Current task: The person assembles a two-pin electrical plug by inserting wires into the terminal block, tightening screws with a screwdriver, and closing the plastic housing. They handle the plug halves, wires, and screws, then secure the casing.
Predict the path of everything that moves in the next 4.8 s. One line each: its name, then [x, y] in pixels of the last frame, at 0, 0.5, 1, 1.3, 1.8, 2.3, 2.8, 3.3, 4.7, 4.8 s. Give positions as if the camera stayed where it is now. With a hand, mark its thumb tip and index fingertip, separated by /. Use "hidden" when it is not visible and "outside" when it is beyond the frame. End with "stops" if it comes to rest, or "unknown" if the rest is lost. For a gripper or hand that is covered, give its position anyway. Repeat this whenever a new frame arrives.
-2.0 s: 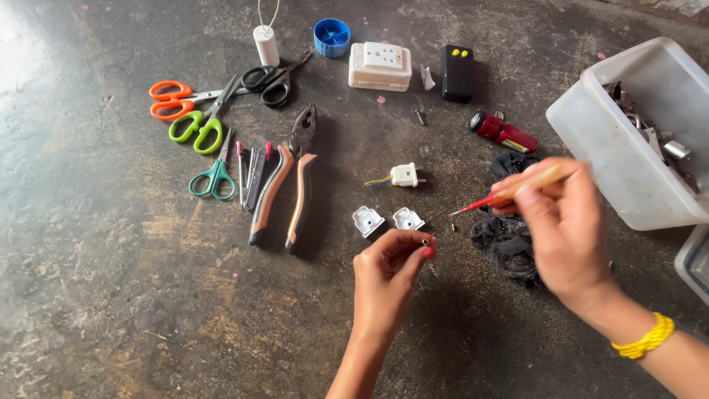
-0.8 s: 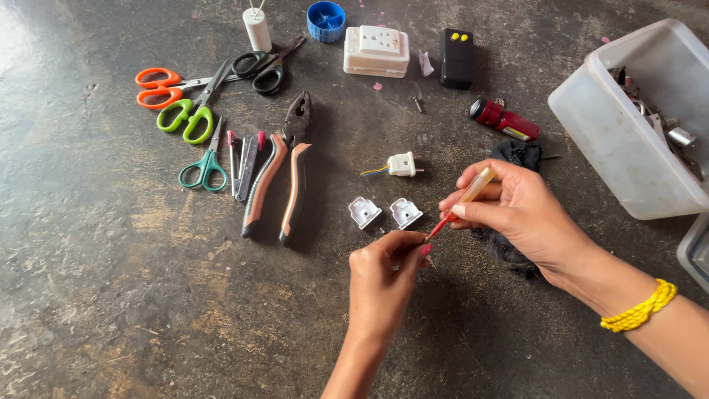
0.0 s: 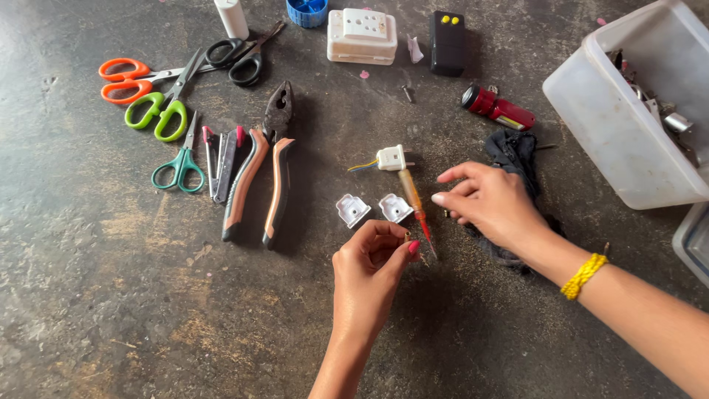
red and amber screwdriver: [418, 211] [418, 211] [418, 211] [418, 211] [418, 211] [418, 211] [398, 205] [458, 178] [436, 167] [466, 156]
small brass plug pin: [409, 237] [411, 239] [423, 230] [432, 228] [442, 230] [456, 237] [462, 246] [474, 260] [447, 244] [438, 235]
black cloth rag: [516, 183] [516, 183] [516, 183] [524, 197] [477, 222] stops
left hand: [413, 242]/[407, 237] [416, 241]/[411, 236] [426, 236]/[422, 232] [433, 233]/[429, 229] [441, 234]/[443, 225] [456, 243]/[454, 228] [457, 252]/[458, 244] [466, 264]/[469, 256] [440, 250]/[444, 242] [434, 239]/[437, 232]
right hand: [441, 198]/[443, 185] [434, 205]/[433, 197] [496, 193]/[501, 194] [486, 187]/[495, 178] [471, 224]/[473, 221] [466, 226]/[462, 223] [403, 213]/[414, 206] [447, 192]/[463, 175] [428, 165]/[425, 164] [464, 152]/[458, 154]

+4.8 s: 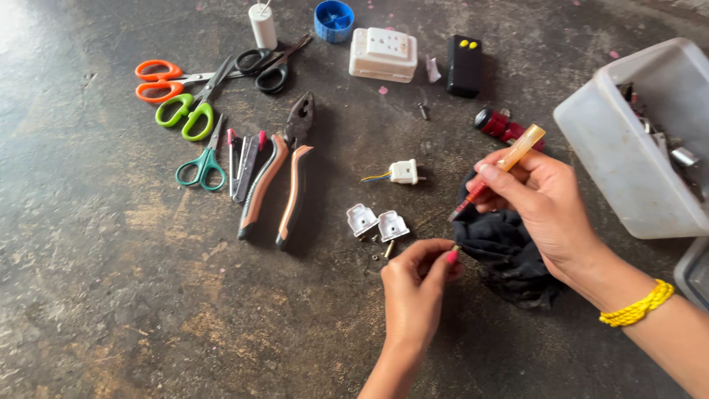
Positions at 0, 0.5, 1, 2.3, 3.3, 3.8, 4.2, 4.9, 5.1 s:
red and amber screwdriver: [495, 173] [506, 187] [497, 204] [499, 212] [499, 199] [524, 194] [513, 201] [517, 220] [539, 209]
small brass plug pin: [455, 248] [451, 239] [454, 239] [461, 241] [444, 241] [448, 238] [446, 238] [424, 229] [410, 239]
black cloth rag: [504, 242] [504, 242] [504, 242] [504, 242] [504, 242] [504, 242] [504, 242] [488, 219] [513, 221]
left hand: [451, 251]/[455, 245] [445, 243]/[451, 238] [451, 243]/[455, 235] [458, 245]/[458, 244] [445, 245]/[444, 223] [447, 242]/[452, 231] [445, 242]/[447, 229] [424, 234]/[421, 225] [411, 242]/[409, 223]
right hand: [489, 170]/[482, 171] [499, 181]/[492, 186] [497, 189]/[488, 203] [500, 200]/[493, 208] [483, 206]/[478, 205] [506, 195]/[504, 191] [490, 206]/[489, 208] [484, 233]/[478, 232] [511, 208]/[507, 206]

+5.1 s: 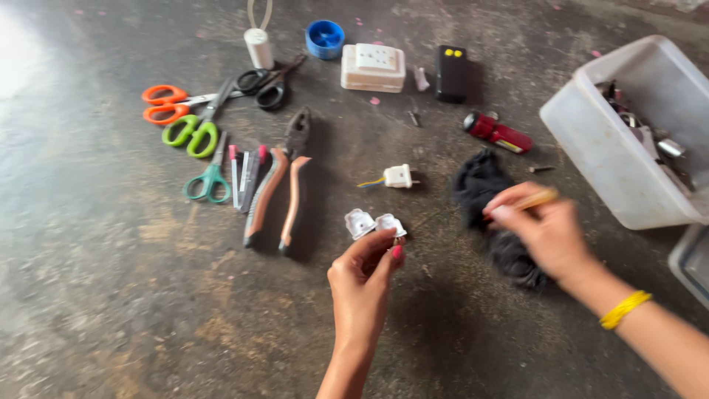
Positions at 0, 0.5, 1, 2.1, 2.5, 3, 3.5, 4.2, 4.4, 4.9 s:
red and amber screwdriver: [512, 207] [439, 215] [427, 224] [382, 215] stops
small brass plug pin: [397, 243] [394, 248] [391, 263] [334, 262] [337, 264] [335, 262] [336, 266] [341, 263] [340, 262] [383, 239]
black cloth rag: [495, 219] [480, 214] stops
left hand: [398, 246]/[395, 228] [394, 253]/[394, 242] [390, 270]/[390, 259] [336, 270]/[332, 255] [339, 270]/[334, 257] [338, 268]/[328, 253] [338, 269]/[330, 264] [343, 270]/[334, 259] [344, 266]/[336, 254] [383, 247]/[382, 229]
right hand: [495, 207]/[492, 204] [432, 216]/[433, 210] [421, 222]/[428, 226] [392, 279]/[374, 256] [372, 258]/[366, 242] [370, 257]/[363, 242] [370, 258]/[356, 248] [360, 269]/[365, 257] [367, 248]/[375, 243] [418, 226]/[408, 221]

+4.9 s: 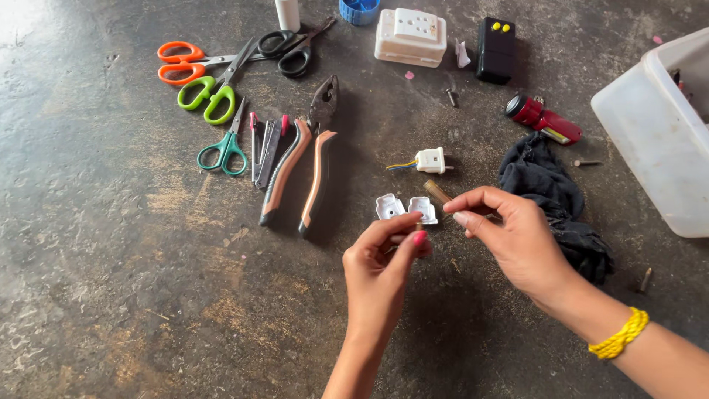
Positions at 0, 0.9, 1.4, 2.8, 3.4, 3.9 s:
small brass plug pin: [419, 226] [440, 223] [440, 228] [444, 227] [448, 231] [451, 227]
left hand: [418, 235]/[418, 215] [439, 229]/[441, 221] [438, 235]/[437, 224] [443, 233]/[442, 221] stops
right hand: [457, 215]/[445, 210] [457, 224]/[477, 218] [456, 225]/[480, 224] [456, 229]/[470, 224] [457, 235]/[463, 220] [459, 232]/[470, 216]

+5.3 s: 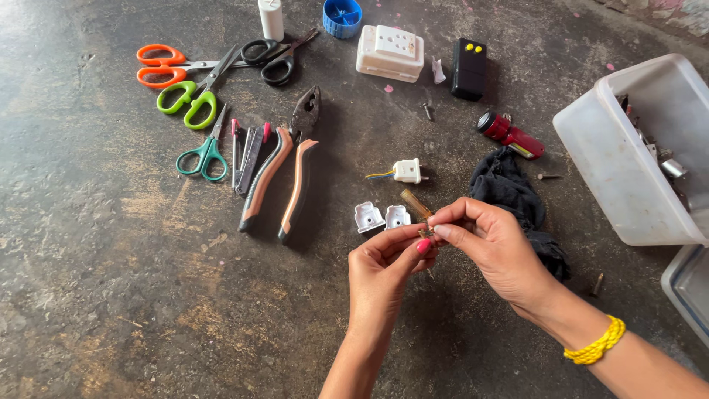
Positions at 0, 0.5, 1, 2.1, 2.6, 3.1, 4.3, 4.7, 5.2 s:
red and amber screwdriver: [422, 211] [422, 211] [422, 211] [422, 211] [422, 211] [423, 221] [447, 236] [429, 253] [427, 254]
small brass plug pin: [424, 234] [426, 233] [425, 233] [429, 238] [423, 244] [342, 231] [369, 251] [402, 267] [407, 281]
tiny terminal screw: [430, 228] [429, 228] [427, 229] hidden [428, 241] [344, 228] hidden hidden [406, 270]
left hand: [425, 239]/[425, 226] [427, 237]/[427, 228] [426, 236]/[426, 229] [426, 242]/[423, 236] [423, 248]/[423, 237] [345, 241]/[339, 220] [359, 241]/[366, 240] [397, 264]/[402, 261] [397, 271]/[405, 264]
right hand: [439, 228]/[433, 226] [441, 228]/[454, 229] [439, 229]/[451, 231] [441, 235]/[460, 232] [437, 235]/[427, 229] [433, 236]/[446, 221] [450, 243]/[447, 225] [414, 271]/[413, 267] [411, 271]/[412, 269]

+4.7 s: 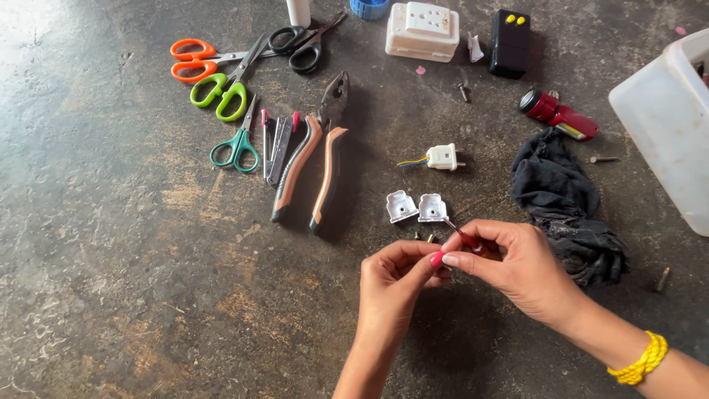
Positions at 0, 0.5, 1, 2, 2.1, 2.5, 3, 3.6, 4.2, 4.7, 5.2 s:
red and amber screwdriver: [471, 242] [468, 243] [465, 246] [488, 227] [488, 228] [490, 228] [489, 230] [484, 226] [484, 215] [492, 226] [493, 220]
small brass plug pin: [440, 255] [446, 270] [444, 256] [449, 238] [449, 238] [451, 238] [452, 236] [450, 233] [451, 230] [451, 229] [457, 233]
tiny terminal screw: hidden [445, 259] [449, 251] [456, 235] [456, 235] [456, 234] [456, 234] [456, 230] [457, 226] [456, 226] [463, 230]
left hand: [435, 253]/[440, 249] [435, 259]/[443, 253] [444, 261]/[443, 244] [447, 244]/[451, 230] [448, 242]/[453, 229] [451, 244]/[455, 231] [451, 242]/[453, 230] [449, 239]/[450, 223] [451, 237]/[450, 222] [452, 234]/[452, 223] [458, 237]/[458, 227]
right hand: [452, 260]/[451, 256] [449, 260]/[450, 257] [449, 260]/[450, 258] [467, 241]/[462, 233] [466, 242]/[465, 235] [467, 240]/[467, 235] [466, 238]/[470, 230] [463, 228]/[470, 224] [467, 212]/[474, 246] [463, 228]/[471, 231] [466, 216]/[477, 225]

